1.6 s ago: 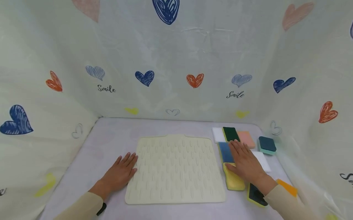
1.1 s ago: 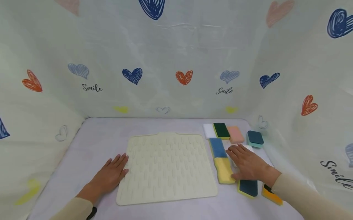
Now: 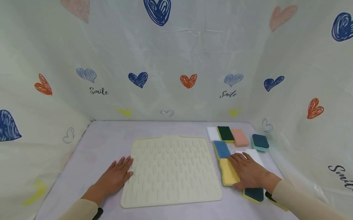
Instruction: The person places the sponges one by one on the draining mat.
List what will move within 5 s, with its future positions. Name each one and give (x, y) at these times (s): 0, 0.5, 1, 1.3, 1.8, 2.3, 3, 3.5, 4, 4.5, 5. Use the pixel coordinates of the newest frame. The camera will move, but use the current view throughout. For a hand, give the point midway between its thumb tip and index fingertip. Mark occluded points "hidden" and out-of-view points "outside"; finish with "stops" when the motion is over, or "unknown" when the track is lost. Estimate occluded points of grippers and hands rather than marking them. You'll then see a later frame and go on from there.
yellow sponge: (230, 172) (226, 170) (206, 149) (190, 146) (167, 144) (148, 146) (141, 148) stops
right hand: (230, 172) (225, 171) (206, 151) (192, 147) (169, 145) (148, 147) (140, 148) (140, 149) (139, 149) (145, 147) (181, 146)

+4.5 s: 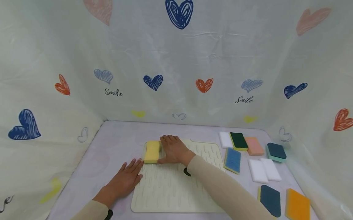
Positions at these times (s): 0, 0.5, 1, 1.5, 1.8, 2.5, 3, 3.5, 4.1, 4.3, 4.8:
light blue sponge: (233, 160) (233, 160) (233, 160) (233, 160) (235, 161) (234, 160) (233, 157) (212, 148) (182, 149) (176, 150) (170, 152)
right hand: (157, 151) (193, 151) (227, 157) (237, 163) (235, 162) (234, 162) (234, 157) (212, 149) (180, 149) (174, 151) (169, 153)

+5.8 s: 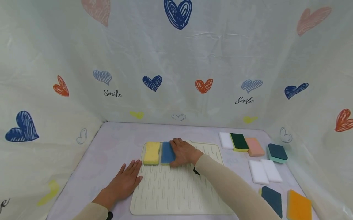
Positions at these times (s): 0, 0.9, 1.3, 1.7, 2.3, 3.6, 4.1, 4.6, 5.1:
right hand: (168, 154) (168, 154) (167, 154) (167, 154) (167, 155) (236, 164) (265, 192) (272, 205) (272, 205)

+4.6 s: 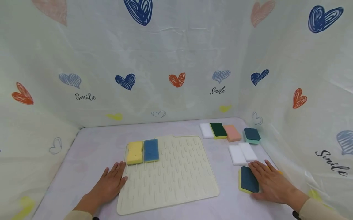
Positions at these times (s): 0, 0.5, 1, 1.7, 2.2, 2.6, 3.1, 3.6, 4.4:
dark teal and yellow sponge: (249, 180) (249, 180) (246, 172) (221, 156) (202, 147) (185, 146) (170, 146) (167, 147) (166, 148)
right hand: (249, 183) (249, 184) (245, 174) (220, 157) (202, 149) (184, 147) (169, 147) (165, 147) (164, 147)

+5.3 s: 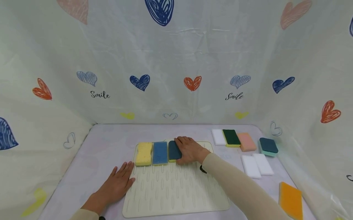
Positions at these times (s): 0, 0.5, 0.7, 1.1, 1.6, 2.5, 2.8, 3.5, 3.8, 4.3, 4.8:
orange sponge: (291, 200) (291, 200) (291, 200) (291, 200) (291, 200) (296, 201) (296, 200) (296, 199) (291, 191) (272, 173) (242, 159)
right hand: (173, 151) (177, 147) (183, 143) (212, 139) (245, 155) (290, 202) (290, 201) (291, 201) (285, 193) (270, 174) (242, 158)

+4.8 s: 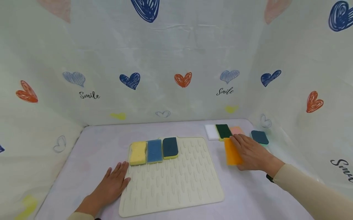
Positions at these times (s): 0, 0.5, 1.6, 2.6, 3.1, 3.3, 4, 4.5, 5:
orange sponge: (234, 152) (207, 147) (185, 148) stops
right hand: (234, 152) (206, 147) (184, 148) (183, 149) (184, 146) (191, 144) (231, 146) (244, 159) (245, 160)

